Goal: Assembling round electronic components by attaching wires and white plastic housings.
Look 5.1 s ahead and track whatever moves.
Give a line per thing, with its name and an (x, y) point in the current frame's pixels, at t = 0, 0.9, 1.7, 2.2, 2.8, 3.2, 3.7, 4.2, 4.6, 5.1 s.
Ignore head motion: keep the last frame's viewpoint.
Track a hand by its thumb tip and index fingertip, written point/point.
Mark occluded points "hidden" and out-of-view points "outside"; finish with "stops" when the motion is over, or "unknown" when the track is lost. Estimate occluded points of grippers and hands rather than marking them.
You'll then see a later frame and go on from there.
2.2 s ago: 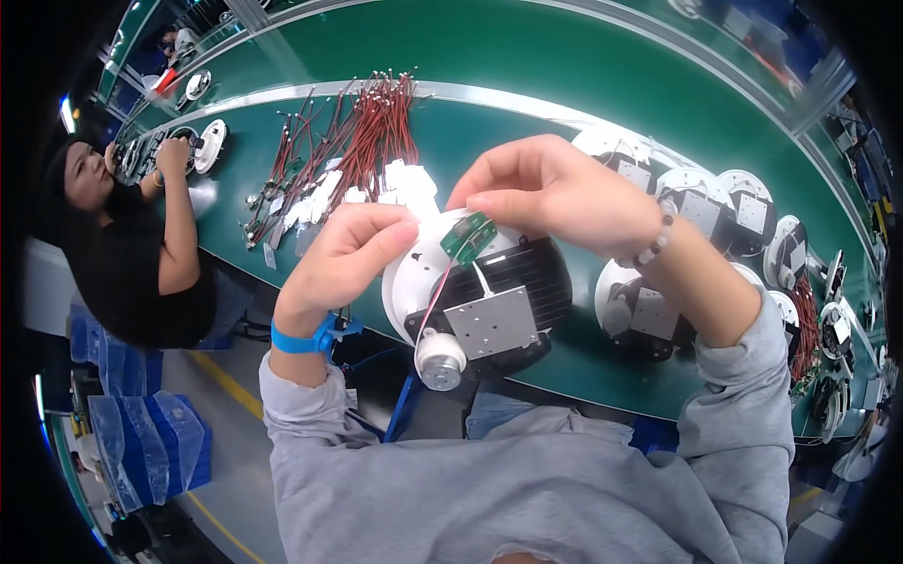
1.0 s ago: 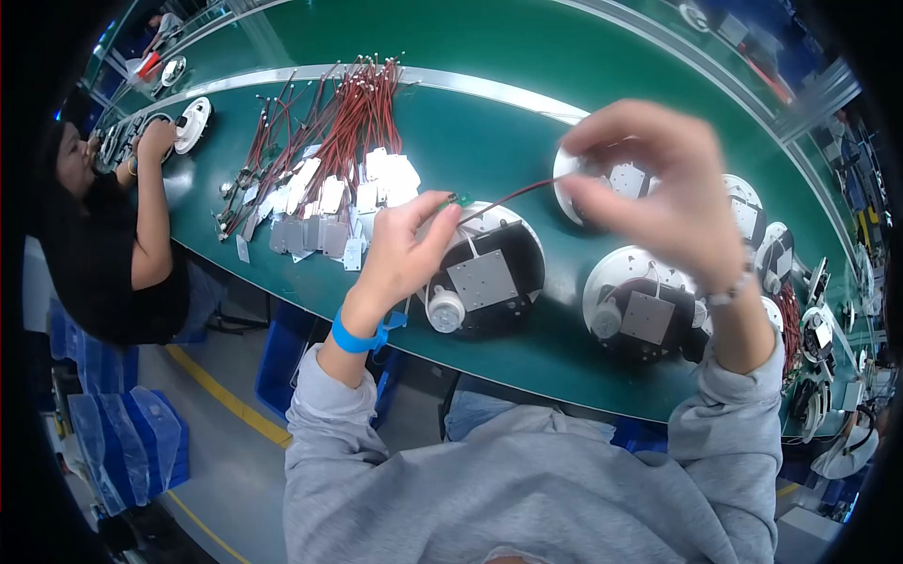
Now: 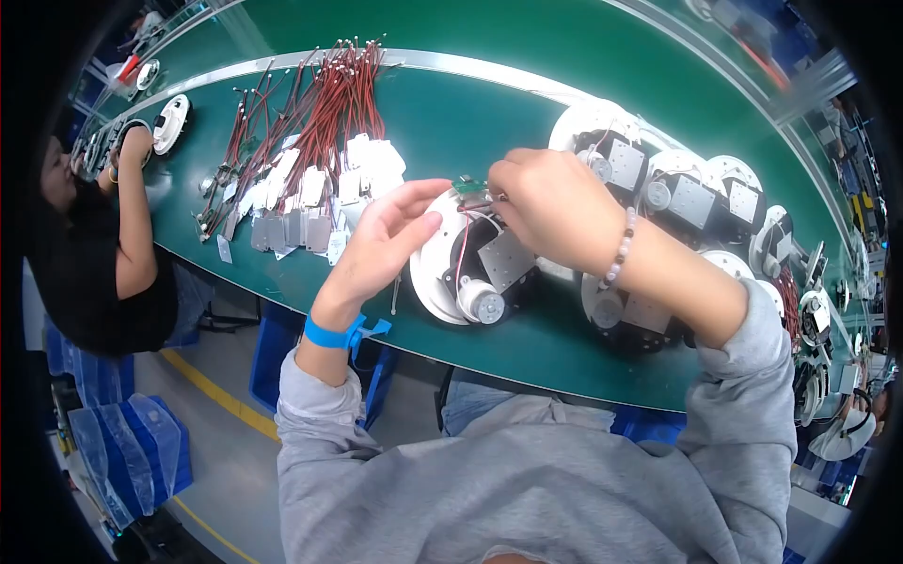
round white and black motor assembly: (477, 261) (481, 227) (493, 215) (493, 215) (493, 215) (493, 215) (492, 227) (482, 227) (498, 236) (508, 221)
red wire with green circuit board: (471, 189) (478, 169) (492, 181) stops
left hand: (441, 213)/(452, 188) (440, 193)/(433, 192) (383, 167)/(389, 153) (598, 240)/(603, 278) (475, 237)/(488, 162) (383, 143)/(401, 121) (439, 196)/(460, 186) (399, 203)/(409, 217) (350, 203)/(352, 207) (376, 114)/(361, 120)
right hand: (506, 203)/(514, 196) (532, 241)/(547, 238) unknown

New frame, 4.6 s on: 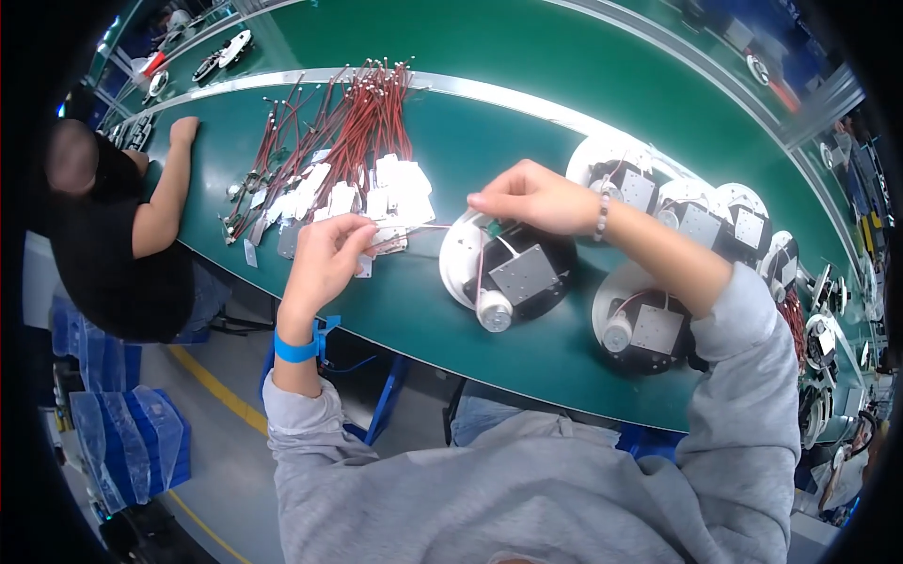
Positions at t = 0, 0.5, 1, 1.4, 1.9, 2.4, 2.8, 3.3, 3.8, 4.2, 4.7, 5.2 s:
round white and black motor assembly: (505, 264) (516, 249) (516, 249) (516, 249) (516, 249) (516, 249) (516, 249) (516, 249) (531, 260) (546, 265) (547, 264) (533, 281)
red wire with green circuit board: (487, 223) (487, 223) (487, 223) (487, 223) (487, 223) (487, 223) (487, 223) (487, 223) (487, 223) (487, 223) (505, 235) (524, 247)
red wire with white plate: hidden hidden hidden hidden (285, 175) (264, 215) (357, 227) (535, 260) (547, 271) (508, 265) (468, 259) (439, 230)
left hand: (363, 226)/(365, 229) (391, 138)/(377, 143) (237, 129)/(248, 107) (281, 62)/(314, 35) (277, 91)/(302, 66) (236, 141)/(248, 119) (565, 257)/(584, 254) (434, 223)/(451, 185) (492, 238)/(507, 224) (516, 241)/(535, 234) (502, 213)/(518, 225) (377, 213)/(373, 218)
right hand: (471, 198)/(499, 226) (511, 186)/(516, 178) (838, 311)/(834, 304) (797, 360)/(803, 357) (832, 341)/(830, 342) (856, 329)/(856, 331) (791, 246)/(757, 212) (568, 225)/(577, 221) (548, 240)/(555, 233) (554, 255)/(553, 245) (526, 180)/(516, 162) (478, 204)/(529, 238)

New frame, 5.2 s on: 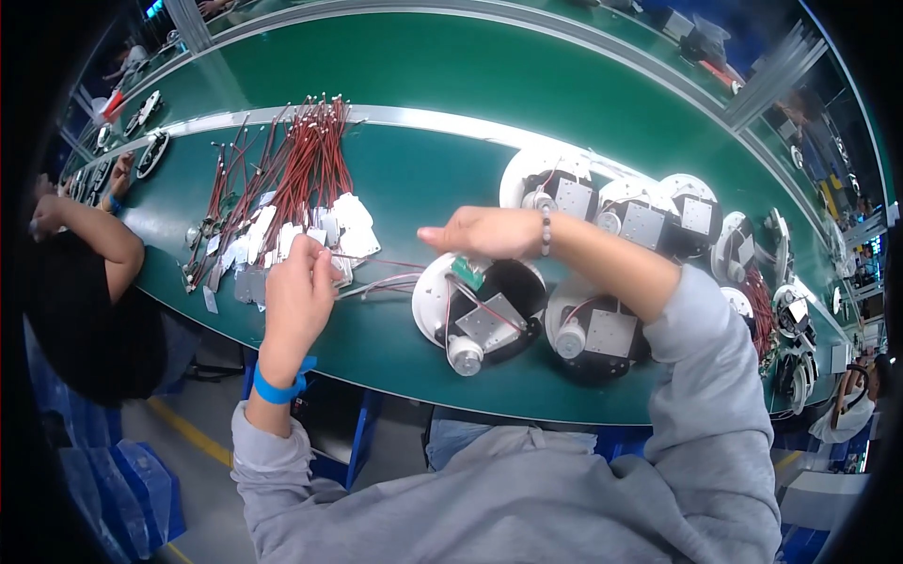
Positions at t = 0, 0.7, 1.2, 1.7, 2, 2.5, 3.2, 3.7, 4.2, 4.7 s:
round white and black motor assembly: (478, 306) (460, 332) (232, 183) (175, 185) (175, 172) stops
red wire with green circuit board: hidden hidden hidden hidden hidden hidden hidden (761, 323) (798, 328) (823, 307)
left hand: (327, 254)/(324, 259) (424, 276)/(432, 258) (218, 180)/(198, 196) (181, 197)/(178, 196) (286, 182)/(270, 181) (193, 134)/(192, 146) (163, 82)/(183, 77) unknown
right hand: (420, 235)/(474, 262) (431, 216)/(464, 269) (667, 243)/(624, 234) unknown

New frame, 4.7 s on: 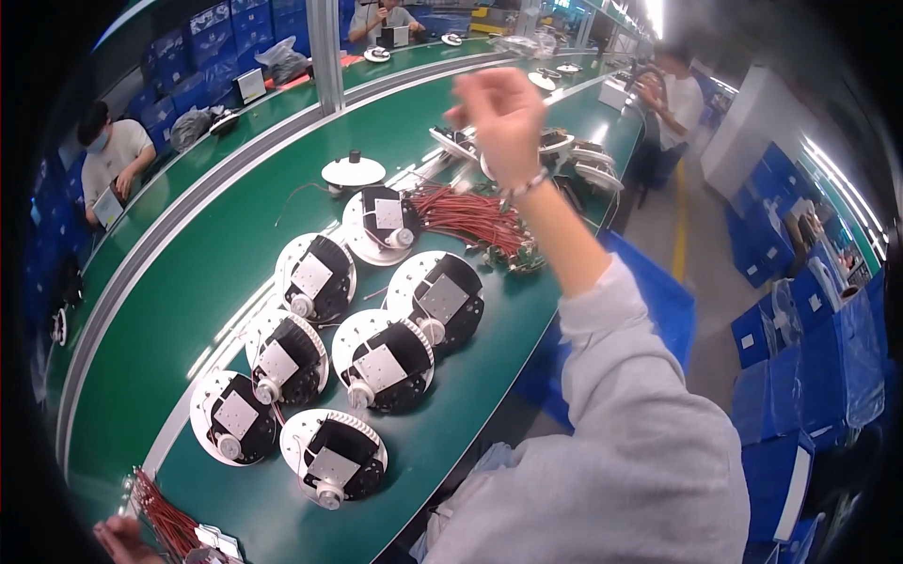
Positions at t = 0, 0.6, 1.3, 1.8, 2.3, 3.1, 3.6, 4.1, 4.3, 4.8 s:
round white and black motor assembly: (353, 172) (353, 172) (353, 172) (313, 191) (256, 162) hidden outside outside outside (230, 554)
red wire with white plate: hidden (210, 382) (630, 259) (554, 356) (457, 425) (280, 512) outside stops
red wire with green circuit board: (487, 148) (235, 441) (594, 260) (538, 339) (421, 423) (271, 504) (202, 527) stops
right hand: (456, 85)/(462, 87) (202, 409)/(190, 346) (607, 284)/(573, 304) (553, 343)/(539, 337) (507, 222)/(503, 217) (207, 489)/(218, 500) (252, 517)/(176, 506) (270, 563)/outside outside unknown

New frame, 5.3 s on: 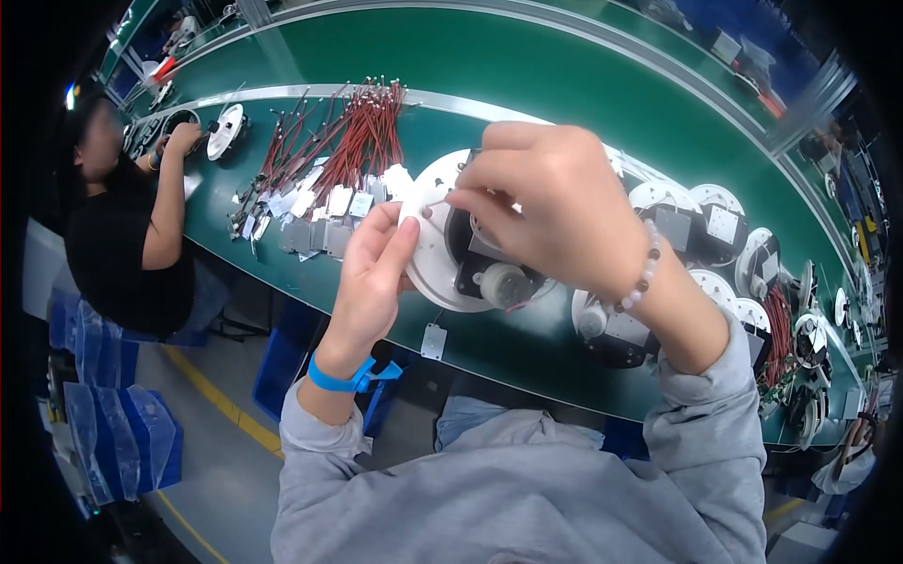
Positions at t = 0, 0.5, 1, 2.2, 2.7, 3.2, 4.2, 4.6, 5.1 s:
round white and black motor assembly: (473, 233) (473, 233) (466, 265) (485, 236) (480, 215) (491, 270) (504, 333) (518, 356) (510, 309)
left hand: (411, 218)/(425, 206) (423, 219)/(431, 211) (408, 215)/(399, 185) (448, 224)/(454, 203) (451, 222)/(454, 200) (467, 241)/(480, 232) (480, 325)/(491, 308) (429, 245)/(441, 253) (415, 178)/(426, 170)
right hand: (473, 198)/(482, 193) (491, 233)/(501, 226) (441, 220)/(431, 213) (486, 208)/(485, 199) (474, 237)/(477, 229) (485, 233)/(507, 218) (497, 331)/(522, 296) (520, 354)/(544, 324) (541, 265)/(533, 229)

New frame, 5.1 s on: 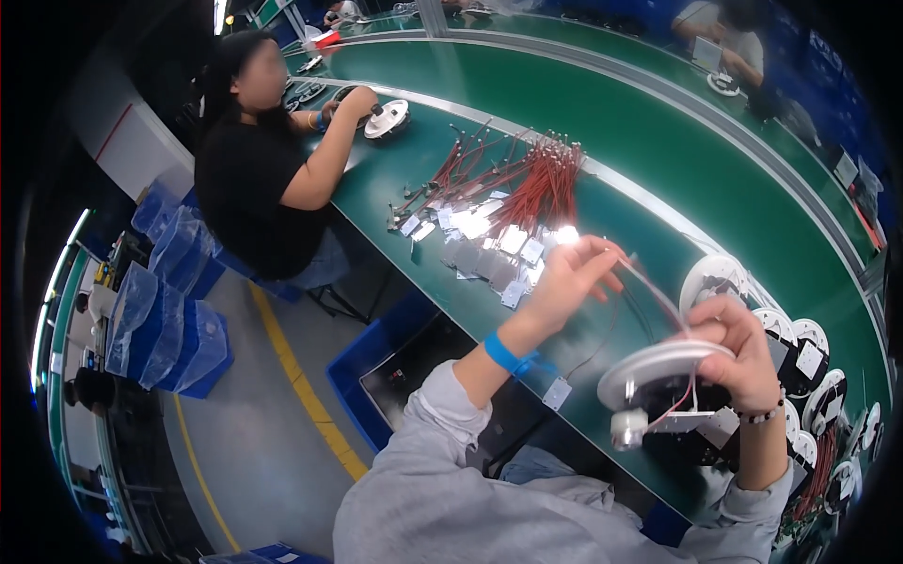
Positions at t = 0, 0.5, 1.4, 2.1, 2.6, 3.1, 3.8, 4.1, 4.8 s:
round white and black motor assembly: (666, 388) (805, 276) (653, 316) (640, 298) (640, 298) (640, 298) (633, 295) (646, 293) (645, 293)
red wire with white plate: (578, 367) (578, 367) (523, 309) (586, 306) (603, 309) (690, 305) (671, 360) (663, 377) (661, 378)
red wire with green circuit board: (635, 310) (635, 310) (529, 284) (596, 289) (616, 292) (697, 297) (663, 340) (651, 360) (653, 362)
left hand: (610, 252)/(618, 247) (615, 297)/(594, 279) (550, 234)/(558, 229) (615, 246)/(614, 247) (632, 257)/(630, 265) (633, 213)/(648, 223) (631, 247)/(634, 263) (639, 254)/(651, 258) (635, 253)/(626, 270)
right hand: (704, 362)/(698, 331) (862, 264)/(850, 231) (658, 273)/(650, 262) (644, 229)/(632, 222) (642, 240)/(629, 234) (705, 193)/(689, 198) (650, 277)/(651, 275) (656, 296)/(660, 291) (654, 297)/(656, 293)

